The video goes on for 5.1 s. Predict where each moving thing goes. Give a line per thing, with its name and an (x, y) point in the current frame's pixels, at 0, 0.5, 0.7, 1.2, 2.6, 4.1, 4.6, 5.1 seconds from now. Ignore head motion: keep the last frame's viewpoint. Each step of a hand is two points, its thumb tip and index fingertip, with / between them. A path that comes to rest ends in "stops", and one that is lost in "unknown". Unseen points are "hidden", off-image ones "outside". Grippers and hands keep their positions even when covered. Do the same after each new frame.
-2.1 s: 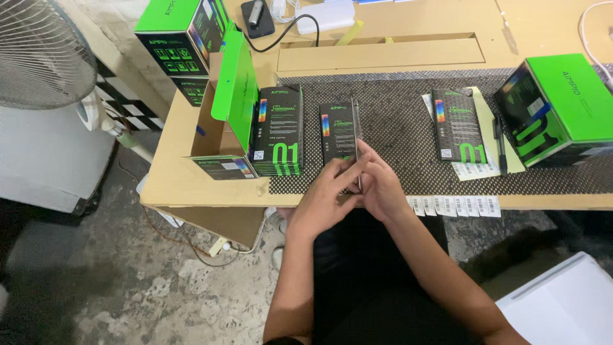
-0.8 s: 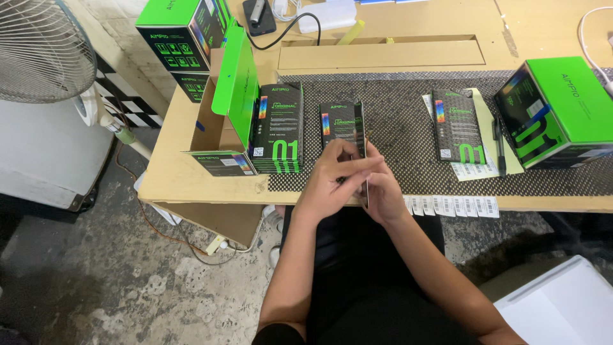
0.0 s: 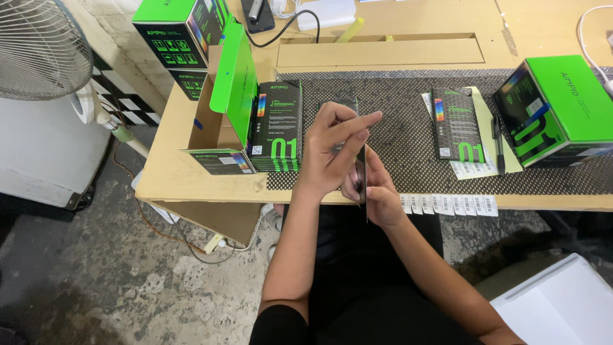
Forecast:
phone display panel with orange flex cable: (363, 165) (359, 162) (358, 159) (357, 145) (328, 129) (364, 132) (366, 142) (377, 142)
left hand: (363, 135)/(378, 117) (361, 140)/(374, 125) (360, 156)/(371, 144) (345, 182)/(334, 144) (319, 163)/(322, 141) (345, 179)/(357, 172) (325, 171)/(326, 158) (333, 172)/(334, 158)
right hand: (366, 199)/(360, 145) (362, 197)/(361, 146) (360, 194)/(361, 144) (353, 177)/(373, 135) (349, 181)/(366, 141) (361, 180)/(373, 161) (422, 157)/(454, 129) (441, 154)/(446, 150)

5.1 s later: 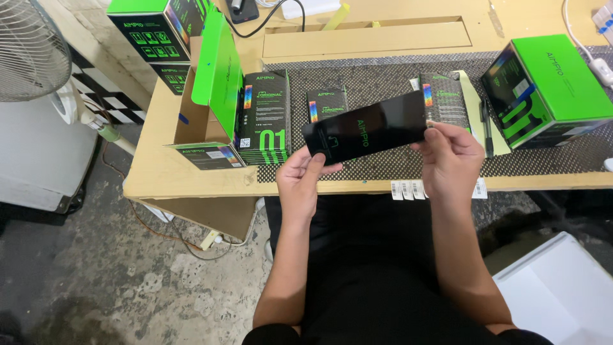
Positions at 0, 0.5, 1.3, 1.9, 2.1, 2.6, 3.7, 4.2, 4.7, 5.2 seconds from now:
phone display panel with orange flex cable: (366, 128) (374, 129) (362, 119) (372, 127) (374, 127) (375, 129) (375, 139) (374, 139) (378, 142) (378, 142)
clear protective film: (366, 128) (374, 129) (345, 160) (371, 183) (371, 183) (377, 184) (374, 200) (378, 196) stops
left hand: (323, 160)/(323, 147) (327, 162)/(329, 154) (315, 152)/(313, 142) (318, 162)/(316, 148) (320, 161)/(317, 144) (324, 167)/(321, 146) (320, 173)/(318, 152) (327, 172)/(325, 151) stops
right hand: (430, 138)/(435, 133) (437, 132)/(439, 146) (371, 203)/(371, 201) (433, 198)/(432, 197) (434, 197)/(435, 196) (438, 200)/(440, 198) (436, 214)/(436, 211) (441, 207)/(439, 206) (445, 204)/(445, 202) (444, 203)/(444, 201)

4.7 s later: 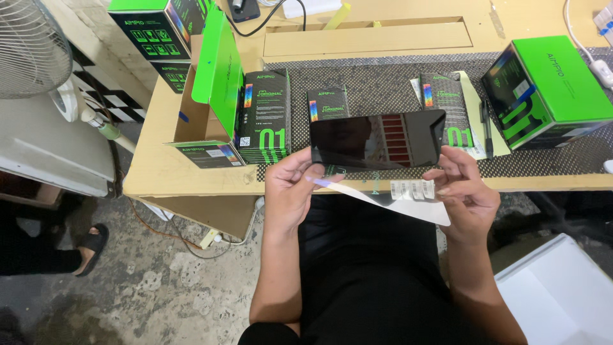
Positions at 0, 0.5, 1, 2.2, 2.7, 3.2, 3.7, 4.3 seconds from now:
phone display panel with orange flex cable: (377, 140) (377, 140) (377, 142) (379, 144) (379, 142) (386, 115) (384, 122) (370, 128)
clear protective film: (379, 192) (380, 192) (380, 191) (381, 195) (383, 192) (388, 173) (387, 177) (373, 135)
left hand: (323, 174)/(323, 156) (324, 172)/(323, 152) (321, 175)/(321, 155) (322, 176)/(324, 157) (322, 175)/(322, 154) (320, 151)/(324, 135) (319, 157)/(321, 136) (311, 160)/(309, 139)
right hand: (444, 202)/(443, 201) (443, 202)/(443, 200) (444, 201)/(444, 199) (450, 206)/(447, 202) (449, 204)/(448, 200) (464, 181)/(457, 174) (468, 183)/(461, 176) (455, 175)/(456, 166)

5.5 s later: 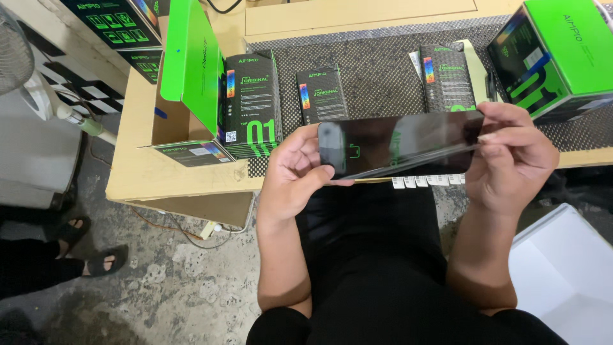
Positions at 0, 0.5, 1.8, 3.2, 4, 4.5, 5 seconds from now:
phone display panel with orange flex cable: (398, 145) (392, 151) (387, 160) (385, 161) (378, 152) (381, 143) (377, 120)
clear protective film: (398, 149) (392, 143) (390, 148) (389, 151) (382, 154) (383, 144) (377, 120)
left hand: (335, 173)/(335, 137) (325, 156)/(328, 156) (322, 152)/(320, 168) (321, 152)/(326, 161) (315, 145)/(317, 156) (312, 143)/(322, 148) (313, 140)/(320, 135)
right hand: (488, 147)/(490, 145) (480, 131)/(486, 131) (469, 131)/(475, 131) (482, 149)/(483, 146) (475, 166)/(475, 163) (476, 160)/(473, 156) (489, 168)/(482, 164)

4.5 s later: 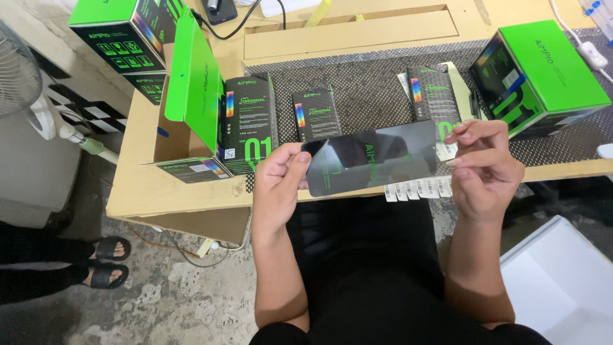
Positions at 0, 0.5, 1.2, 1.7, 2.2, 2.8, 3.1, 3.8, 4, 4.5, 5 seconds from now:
phone display panel with orange flex cable: (371, 158) (367, 137) (360, 123) (361, 92) (362, 89) (348, 111) (339, 126) (347, 126) (350, 120) (327, 124) (303, 117)
clear protective film: (373, 159) (367, 137) (360, 123) (361, 92) (362, 89) (348, 111) (339, 126) (347, 126) (350, 120) hidden hidden
left hand: (306, 159)/(315, 164) (307, 156)/(313, 151) (301, 157)/(308, 143) (310, 154)/(309, 140) (345, 169)/(323, 151) (329, 151)/(328, 150) (325, 149)/(317, 126) (327, 150)/(313, 130) (338, 153)/(329, 131) (327, 162)/(337, 136) (315, 172)/(311, 133)
right hand: (459, 173)/(457, 170) (471, 180)/(465, 177) (387, 188)/(403, 122) (370, 182)/(373, 134) (355, 151)/(355, 126) (352, 157)/(347, 142) (347, 162)/(344, 151) (346, 161)/(345, 154) (346, 157)/(343, 149) (311, 183)/(334, 141) (319, 183)/(317, 157)

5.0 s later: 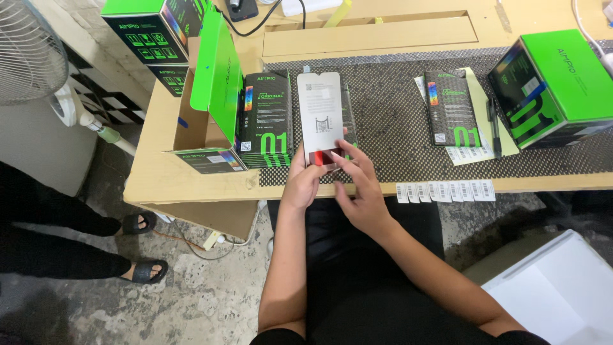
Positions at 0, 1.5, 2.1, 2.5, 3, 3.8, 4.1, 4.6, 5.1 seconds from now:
phone display panel with orange flex cable: (323, 120) (334, 130) (335, 132) (335, 127) (333, 126) (330, 130) (327, 132) (330, 135) (334, 135)
white barcode sticker: hidden outside (357, 160) (330, 153) (328, 152) (322, 154) (320, 154) (323, 156) (327, 154)
black pen: (494, 127) (494, 127) (494, 127) (494, 127) (494, 127) (494, 127) (494, 127) (492, 132) (500, 151)
left hand: (331, 174)/(329, 135) (336, 188)/(343, 144) (330, 185)/(339, 143) (331, 184)/(339, 144) (333, 181)/(341, 142) (323, 191)/(330, 145) (330, 192)/(334, 150) (330, 194)/(338, 151) (330, 191)/(343, 149)
right hand: (335, 185)/(335, 159) (599, 224)/(605, 220) (351, 172)/(369, 163) (325, 160)/(341, 154) (323, 158)/(339, 154) (314, 166)/(369, 102) (387, 165)/(406, 127) (486, 169)/(499, 171) (495, 176)/(510, 171)

